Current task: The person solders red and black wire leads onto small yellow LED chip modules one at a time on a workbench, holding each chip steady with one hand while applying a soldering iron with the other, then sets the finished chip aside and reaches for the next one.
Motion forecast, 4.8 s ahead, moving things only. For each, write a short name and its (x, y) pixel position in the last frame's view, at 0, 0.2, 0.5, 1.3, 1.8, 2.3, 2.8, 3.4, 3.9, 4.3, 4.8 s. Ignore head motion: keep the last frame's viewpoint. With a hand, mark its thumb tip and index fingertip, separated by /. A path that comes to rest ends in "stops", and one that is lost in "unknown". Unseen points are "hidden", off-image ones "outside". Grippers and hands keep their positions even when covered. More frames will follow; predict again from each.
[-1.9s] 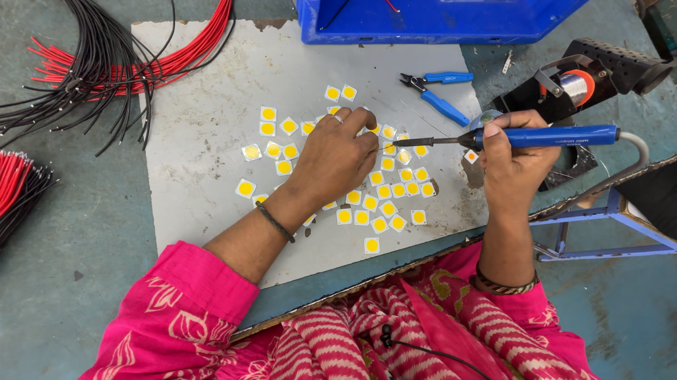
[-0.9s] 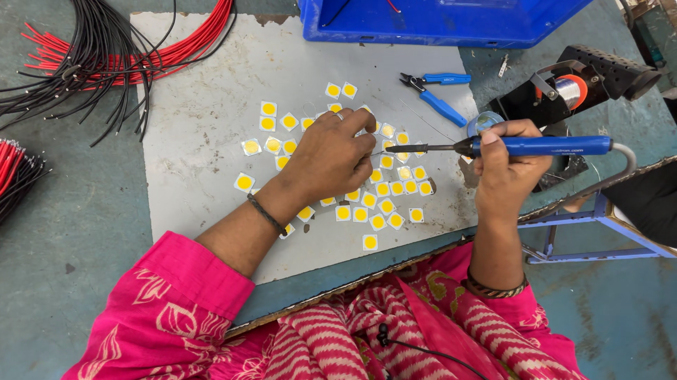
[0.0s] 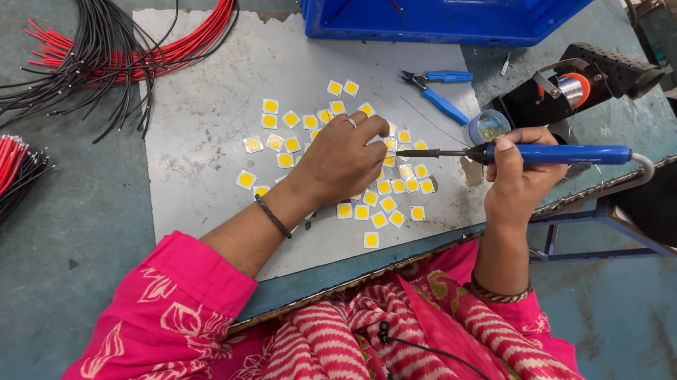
blue soldering iron: (527, 154) (521, 153) (519, 153) (520, 154) (526, 158) (509, 160) (519, 158) (512, 164) (511, 162) (507, 162) (539, 167)
short piece of solder wire: (390, 152) (390, 154) (389, 154) (382, 152) (382, 152) (374, 166) (381, 163) (376, 167) (376, 165) (374, 166) (384, 163)
right hand: (504, 139)/(507, 146) (499, 139)/(501, 145) (498, 138)/(499, 144) (495, 141)/(501, 146) (500, 143)/(511, 143) (483, 148)/(491, 151) (494, 144)/(499, 148) (486, 152)/(493, 155) (486, 149)/(492, 152) (479, 150)/(485, 157) (524, 148)/(525, 154)

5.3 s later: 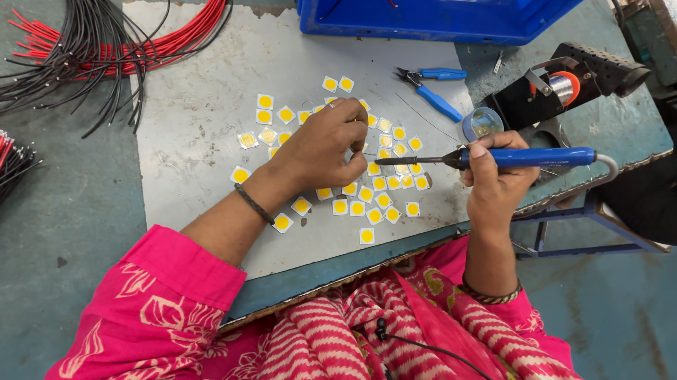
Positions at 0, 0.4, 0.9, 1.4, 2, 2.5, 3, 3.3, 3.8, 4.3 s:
blue soldering iron: (497, 158) (515, 159) (523, 162) (520, 162) (545, 169) (540, 176) (549, 178) (542, 179) (548, 181) (554, 189)
short piece of solder wire: (368, 154) (370, 155) (388, 162) (387, 166) (411, 164) (410, 173) (414, 168) (414, 174) (416, 171) (426, 180)
left hand: (356, 154)/(349, 152) (360, 159)/(353, 159) (375, 167)/(371, 166) (376, 167)/(372, 166) (393, 182)/(396, 172) (393, 182)/(397, 173) (395, 179)/(396, 174) (397, 181)/(398, 176) (397, 179)/(398, 174) (406, 189)/(405, 186)
right hand: (479, 145)/(481, 151) (496, 144)/(498, 149) (504, 146)/(507, 150) (500, 146)/(503, 153) (531, 153)/(531, 159) (523, 161)/(524, 165) (535, 162)/(537, 167) (527, 163)/(527, 170) (532, 165)/(534, 171) (537, 174)/(536, 182)

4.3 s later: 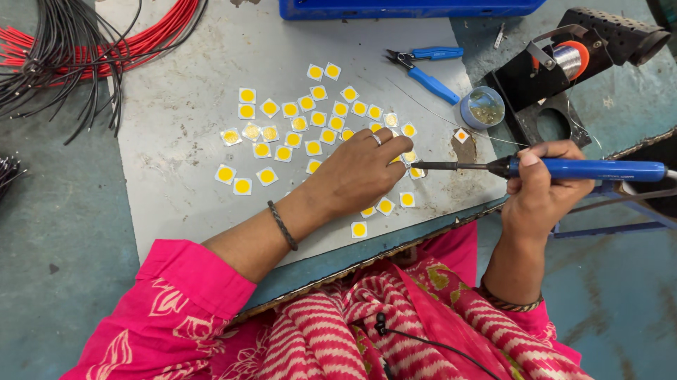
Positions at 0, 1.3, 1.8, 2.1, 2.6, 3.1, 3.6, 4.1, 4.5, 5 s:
blue soldering iron: (549, 169) (625, 278) (595, 220) (590, 213) (576, 191) (563, 186) (569, 190) (589, 196) (566, 185) (565, 192)
short piece of solder wire: (408, 166) hidden (467, 221) (454, 209) hidden hidden hidden (438, 203) (426, 187) (426, 187)
left hand: (388, 177)/(387, 173) (437, 240)/(440, 241) (457, 225)/(456, 214) (445, 215)/(448, 205) (437, 204)/(438, 196) (432, 199)/(431, 189) (434, 193)/(434, 186) (422, 205)/(419, 203) (409, 197)/(405, 193) (416, 186)/(408, 180)
right hand: (530, 154)/(530, 162) (613, 263)/(611, 263) (597, 206)/(596, 212) (583, 197)/(584, 203) (564, 177)/(562, 183) (555, 173)/(554, 178) (566, 177)/(568, 181) (587, 185)/(587, 189) (552, 170)/(557, 172) (542, 182)/(549, 182)

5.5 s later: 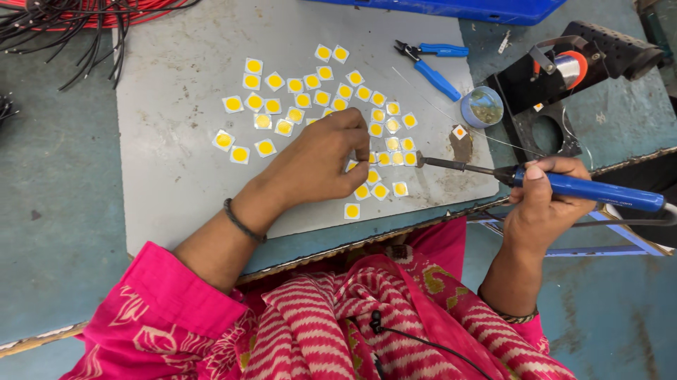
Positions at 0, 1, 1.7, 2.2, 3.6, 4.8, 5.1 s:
blue soldering iron: (551, 183) (526, 183) (520, 182) (526, 178) (516, 175) (501, 159) (509, 157)
short piece of solder wire: (373, 163) (375, 169) (377, 169) (383, 158) (371, 156) (367, 156) (365, 149)
left hand: (363, 167)/(361, 159) (362, 175)/(358, 169) (364, 176)/(361, 168) (372, 166)/(372, 162) (359, 156)/(358, 154) (359, 158)/(358, 156) (354, 151)/(352, 150)
right hand: (535, 166)/(538, 172) (508, 169)/(514, 171) (500, 169)/(504, 174) (509, 163)/(512, 168) (496, 160)/(499, 166) (480, 143)/(486, 147) (492, 140)/(499, 142)

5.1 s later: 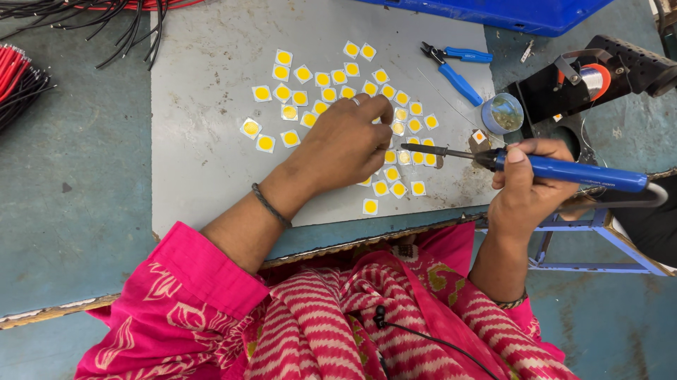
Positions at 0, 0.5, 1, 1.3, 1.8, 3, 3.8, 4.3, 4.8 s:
blue soldering iron: (533, 166) (524, 165) (524, 162) (538, 165) (526, 174) (518, 159) (527, 161) (523, 165) (535, 165)
short piece of solder wire: (390, 149) (389, 153) (389, 153) (388, 151) (384, 165) (383, 151) (376, 153) (380, 156) (385, 157)
left hand: (380, 151)/(378, 150) (381, 155)/(379, 154) (382, 153)/(380, 151) (371, 163)/(370, 159) (370, 166)/(368, 166) (368, 150)/(366, 152) (361, 161)/(357, 155) (368, 160)/(364, 155) (369, 158)/(367, 154)
right hand: (517, 148)/(523, 151) (503, 149)/(509, 152) (503, 146)/(510, 149) (521, 149)/(526, 151) (507, 159)/(512, 161) (498, 144)/(506, 147) (508, 145)/(514, 147) (502, 151)/(507, 153) (518, 149)/(523, 155)

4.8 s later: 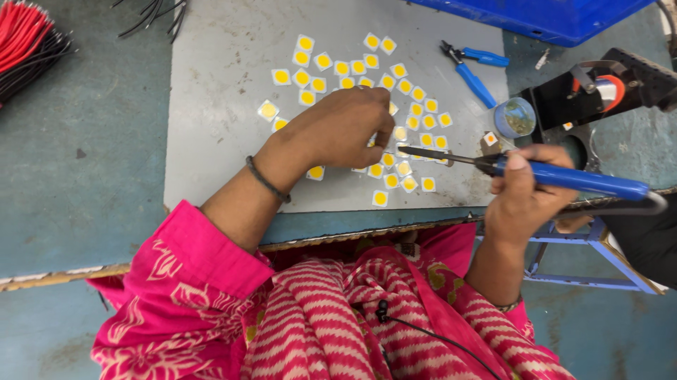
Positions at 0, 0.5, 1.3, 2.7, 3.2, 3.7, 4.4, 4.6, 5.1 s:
blue soldering iron: (533, 171) (530, 180) (532, 181) (548, 196) (548, 198) (546, 197) (563, 199) (560, 204) (559, 207)
short piece of solder wire: (388, 152) (389, 161) (392, 161) (409, 168) (410, 172) (408, 174) (420, 173) (421, 180) (421, 182)
left hand: (373, 152)/(371, 148) (373, 156)/(377, 155) (377, 157)/(375, 154) (398, 167)/(397, 164) (401, 167)/(401, 163) (400, 167)/(400, 163) (409, 173)/(407, 167) (411, 180)/(409, 175) (410, 179)/(409, 175)
right hand: (518, 154)/(523, 160) (513, 168)/(524, 168) (515, 168)/(525, 170) (532, 180)/(541, 181) (532, 182)/(536, 187) (528, 181)/(533, 186) (554, 185)/(564, 187) (547, 187)/(550, 194) (545, 193)/(548, 198)

